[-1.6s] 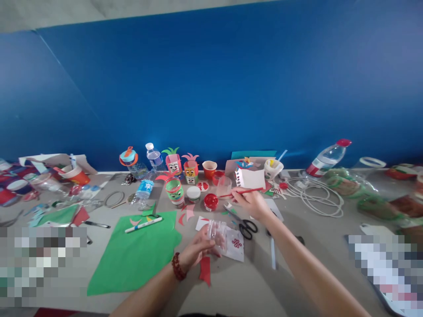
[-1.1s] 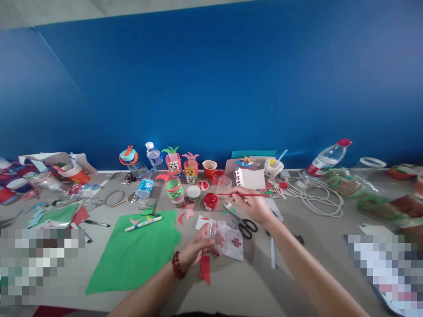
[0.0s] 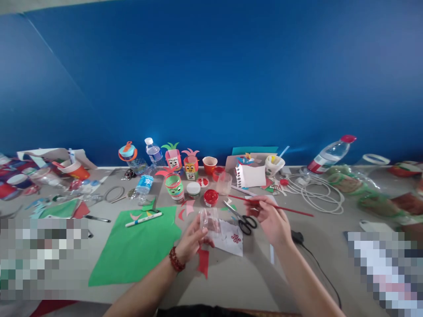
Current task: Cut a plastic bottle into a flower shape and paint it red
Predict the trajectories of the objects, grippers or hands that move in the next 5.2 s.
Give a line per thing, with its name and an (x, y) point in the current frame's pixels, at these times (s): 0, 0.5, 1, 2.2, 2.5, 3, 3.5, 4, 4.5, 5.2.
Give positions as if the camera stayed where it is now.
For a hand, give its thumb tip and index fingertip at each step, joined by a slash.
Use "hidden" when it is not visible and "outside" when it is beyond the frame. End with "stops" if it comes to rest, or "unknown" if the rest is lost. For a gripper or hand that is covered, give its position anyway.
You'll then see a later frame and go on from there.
long red paintbrush: (266, 205) (271, 247) (260, 260) (257, 261) (258, 264) (264, 272) (266, 272) (272, 236) (272, 236) (268, 255)
left hand: (208, 229)/(211, 214) (203, 222)/(208, 211) (204, 222)/(205, 207) (205, 222)/(205, 208) (205, 222)/(205, 208) (205, 222)/(205, 207) (205, 222)/(205, 207) (204, 221)/(208, 212) stops
right hand: (260, 202)/(253, 202) (265, 244)/(254, 239) (256, 254)/(240, 249) (249, 250)/(235, 246) (250, 252)/(237, 248) (255, 259)/(239, 256) (258, 260)/(242, 258) (261, 231)/(251, 232) (259, 229)/(251, 230) (253, 241)/(240, 241)

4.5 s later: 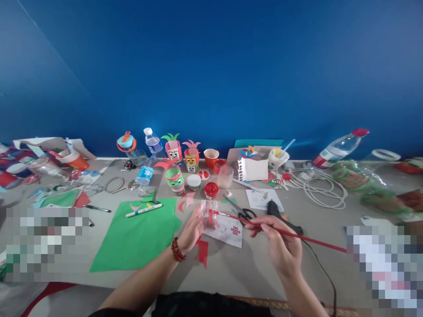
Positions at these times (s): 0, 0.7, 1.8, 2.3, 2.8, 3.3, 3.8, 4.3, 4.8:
long red paintbrush: (274, 230) (270, 249) (271, 260) (250, 232) (249, 229) (277, 229) (276, 238) (273, 234) (277, 232)
left hand: (205, 213)/(211, 204) (204, 212)/(209, 207) (203, 213)/(206, 203) (201, 208)/(209, 208) (203, 225)/(206, 201) (212, 227)/(207, 202) (211, 226)/(207, 202) (210, 223)/(206, 200) (210, 222)/(205, 200)
right hand: (261, 222)/(252, 223) (254, 235)/(241, 234) (260, 247)/(245, 245) (236, 222)/(230, 216) (230, 220)/(232, 219) (272, 222)/(258, 212) (271, 230)/(256, 228) (260, 224)/(250, 226) (266, 223)/(256, 224)

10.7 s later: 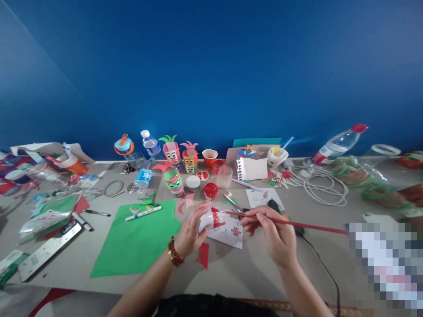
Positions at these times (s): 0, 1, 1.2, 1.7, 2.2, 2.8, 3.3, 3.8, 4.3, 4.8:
long red paintbrush: (274, 220) (275, 229) (273, 228) (277, 236) (275, 235) (276, 240) (273, 245) (273, 247) (278, 247) (278, 230)
left hand: (206, 226)/(209, 210) (206, 226)/(209, 210) (206, 226)/(210, 211) (206, 225)/(209, 209) (206, 225)/(207, 208) (208, 226)/(205, 206) (210, 226)/(205, 205) (209, 226)/(203, 203) (208, 225)/(203, 204) (204, 222)/(205, 208)
right hand: (258, 211)/(248, 216) (258, 219)/(247, 222) (255, 217)/(244, 221) (259, 225)/(248, 231) (257, 225)/(245, 231) (258, 229)/(247, 236) (256, 233)/(245, 239) (256, 236)/(244, 241) (261, 235)/(248, 240) (263, 222)/(256, 224)

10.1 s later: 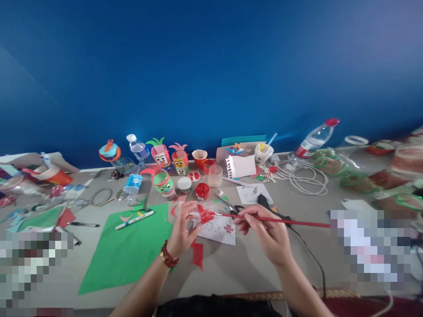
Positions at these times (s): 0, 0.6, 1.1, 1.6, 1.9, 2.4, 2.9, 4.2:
long red paintbrush: (268, 219) (261, 219) (260, 215) (262, 212) (260, 211) (263, 211) (265, 211) (268, 206)
left hand: (198, 224)/(195, 207) (196, 223)/(195, 209) (196, 223)/(196, 212) (195, 223)/(197, 212) (196, 224)/(199, 214) stops

